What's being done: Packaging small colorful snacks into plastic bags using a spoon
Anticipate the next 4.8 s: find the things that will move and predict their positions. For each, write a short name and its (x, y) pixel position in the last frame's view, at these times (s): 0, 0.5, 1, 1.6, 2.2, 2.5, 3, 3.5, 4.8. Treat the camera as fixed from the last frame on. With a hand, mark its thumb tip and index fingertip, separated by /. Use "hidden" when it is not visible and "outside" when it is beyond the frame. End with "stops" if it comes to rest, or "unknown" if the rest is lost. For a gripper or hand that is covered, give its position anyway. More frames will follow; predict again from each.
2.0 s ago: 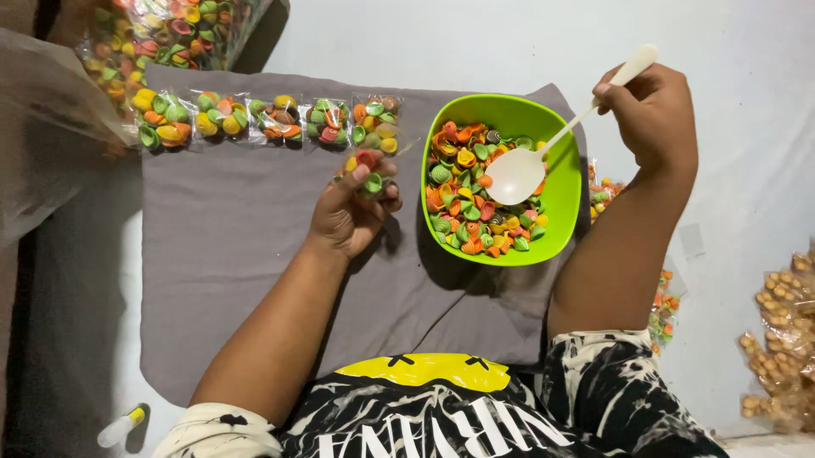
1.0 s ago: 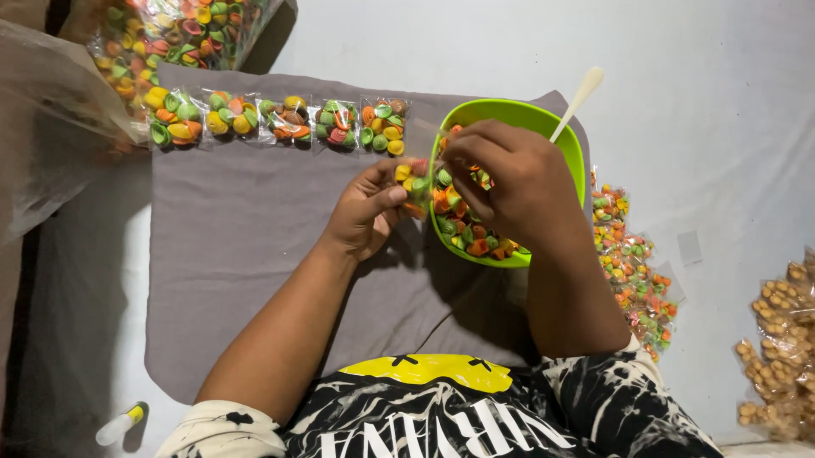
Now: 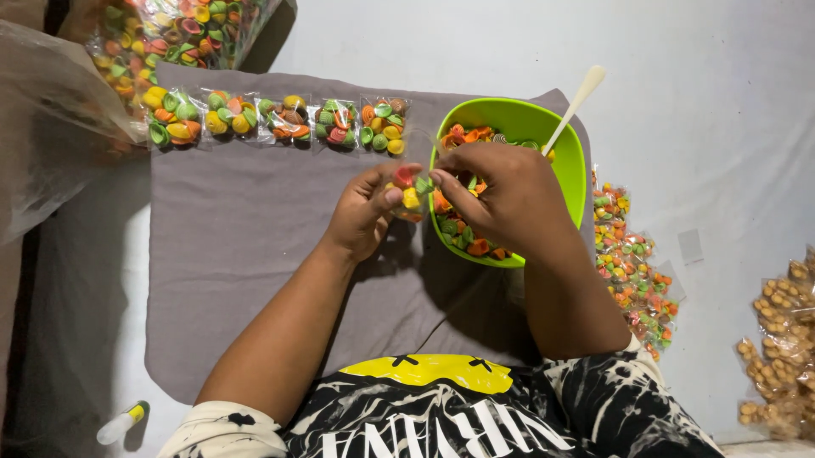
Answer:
small clear bag of colorful snacks: (409, 190) (402, 190) (403, 192) (403, 212) (401, 219) (407, 210) (387, 191) (377, 176) (186, 188)
left hand: (403, 190)/(411, 170) (396, 179)/(405, 169) (387, 166)/(405, 161) (395, 186)/(408, 174) (389, 183)/(405, 177) (416, 213)/(415, 198) (400, 189)/(395, 188) (331, 159)/(380, 150) (196, 198)/(192, 183)
right hand: (440, 173)/(439, 170) (438, 173)/(438, 172) (431, 169)/(432, 172) (437, 181)/(423, 179) (427, 199)/(401, 182) (432, 184)/(410, 174) (406, 192)/(392, 186) (406, 182)/(380, 163) (452, 181)/(455, 137)

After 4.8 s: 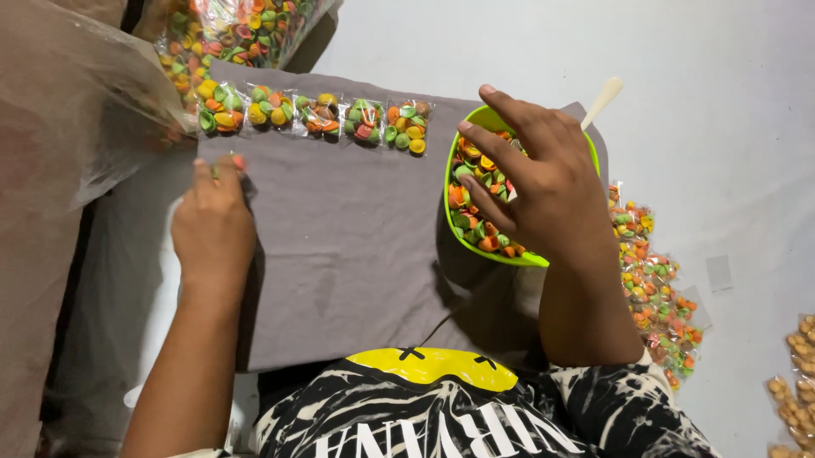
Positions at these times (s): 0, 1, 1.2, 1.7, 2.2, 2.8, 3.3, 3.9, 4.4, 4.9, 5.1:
small clear plastic bag: hidden hidden hidden hidden hidden hidden (571, 289) (626, 279) (403, 236) (404, 245) (404, 236)
left hand: (233, 179)/(231, 165) (287, 218)/(254, 165) (287, 212)/(252, 160) (371, 216)/(362, 171) (405, 202)/(409, 192) (403, 196)/(409, 190) (401, 198)/(408, 189) (401, 201)/(408, 190) (411, 243)/(415, 214) (410, 219)/(409, 218) (407, 213)/(409, 216)
right hand: (462, 170)/(466, 129) (464, 178)/(460, 135) (465, 178)/(462, 136) (553, 139)/(563, 97) (814, 201)/(803, 211) (564, 269)/(583, 235) (587, 257)/(590, 256) (674, 271)/(656, 269) (417, 230)/(423, 227) (414, 218)/(418, 194) (430, 218)/(433, 190)

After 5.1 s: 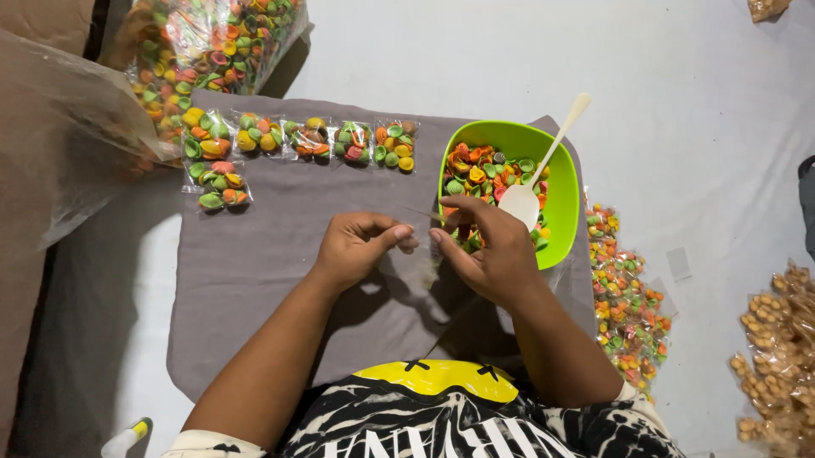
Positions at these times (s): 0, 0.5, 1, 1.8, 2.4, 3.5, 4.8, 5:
small clear plastic bag: (411, 252) (406, 247) (385, 223) (392, 233) (400, 248) (388, 220) stops
left hand: (410, 230)/(412, 233) (420, 243)/(421, 235) (381, 203)/(402, 222) (406, 235)/(409, 234) (388, 238)/(380, 266) (370, 211)/(395, 230) (366, 213)/(398, 236) (415, 259)/(369, 187)
right hand: (437, 233)/(440, 206) (421, 235)/(429, 246) (414, 231)/(421, 200) (410, 242)/(411, 209) (410, 279)/(403, 263) (423, 253)/(414, 234) (426, 256)/(408, 218) (427, 263)/(413, 226)

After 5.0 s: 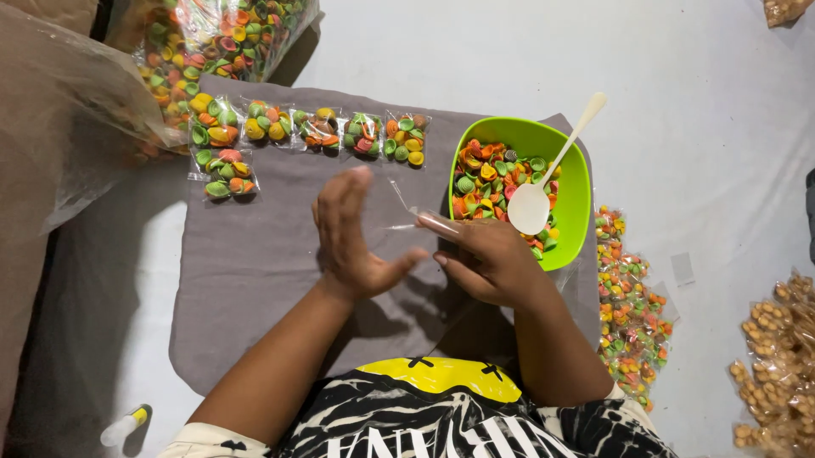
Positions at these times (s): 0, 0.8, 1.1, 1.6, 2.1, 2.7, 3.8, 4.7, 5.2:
white plastic spoon: (559, 159) (559, 159) (559, 159) (559, 159) (559, 159) (556, 161) (602, 125) (577, 128) (597, 134)
small clear plastic bag: (402, 211) (418, 226) (418, 232) (412, 228) (414, 215) stops
left hand: (425, 254)/(380, 179) (424, 233)/(413, 202) (427, 240)/(419, 212) (423, 231)/(407, 207) (420, 231)/(404, 203) (423, 235)/(413, 207) stops
right hand: (436, 259)/(423, 221) (441, 247)/(432, 222) (439, 254)/(433, 228) (453, 236)/(453, 209) (718, 182)/(706, 164) (583, 121)/(570, 121) (656, 105)/(638, 113) (622, 108)/(609, 114) (653, 103)/(637, 113)

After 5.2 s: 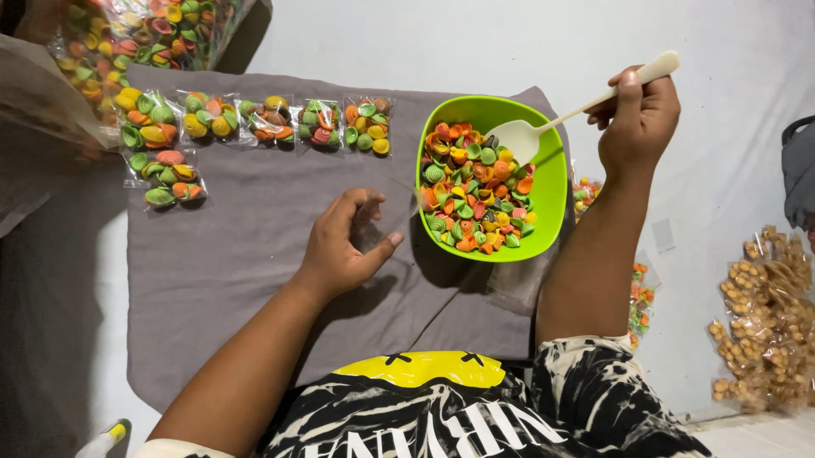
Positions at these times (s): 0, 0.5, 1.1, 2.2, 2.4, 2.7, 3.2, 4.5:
white plastic spoon: (573, 113) (573, 122) (559, 124) (544, 126) (538, 127) (525, 134) (528, 145) (563, 116)
right hand: (631, 76)/(615, 87) (626, 78)/(608, 94) (613, 76)/(595, 93) (605, 76)/(583, 95) (601, 82)/(578, 98) (584, 93)/(563, 105) (581, 113)/(562, 122) (611, 84)/(595, 94)

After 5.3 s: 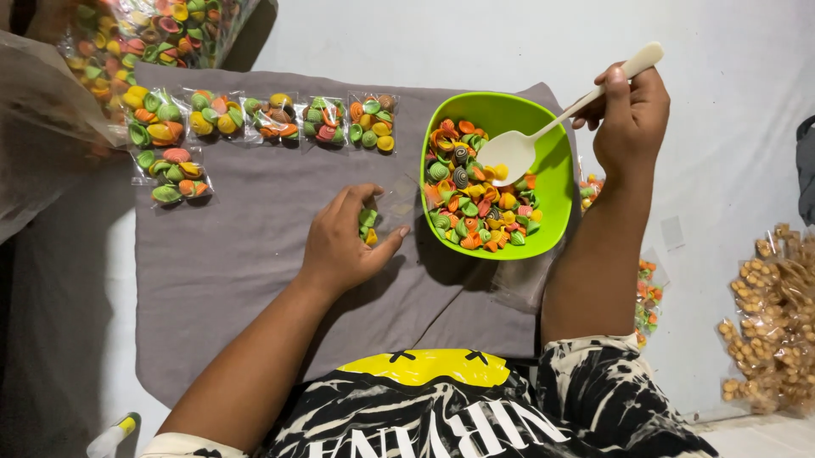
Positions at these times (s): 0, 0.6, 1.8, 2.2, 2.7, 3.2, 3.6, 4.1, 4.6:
white plastic spoon: (565, 116) (576, 117) (601, 107) (557, 105) (562, 104) (571, 111) (586, 110) (528, 126) (598, 103)
right hand: (616, 70)/(602, 84) (631, 70)/(616, 86) (678, 83)/(649, 89) (603, 94)/(587, 98) (618, 74)/(605, 82) (628, 71)/(612, 82) (649, 70)/(632, 81) (590, 89)/(571, 97) (668, 79)/(649, 84)

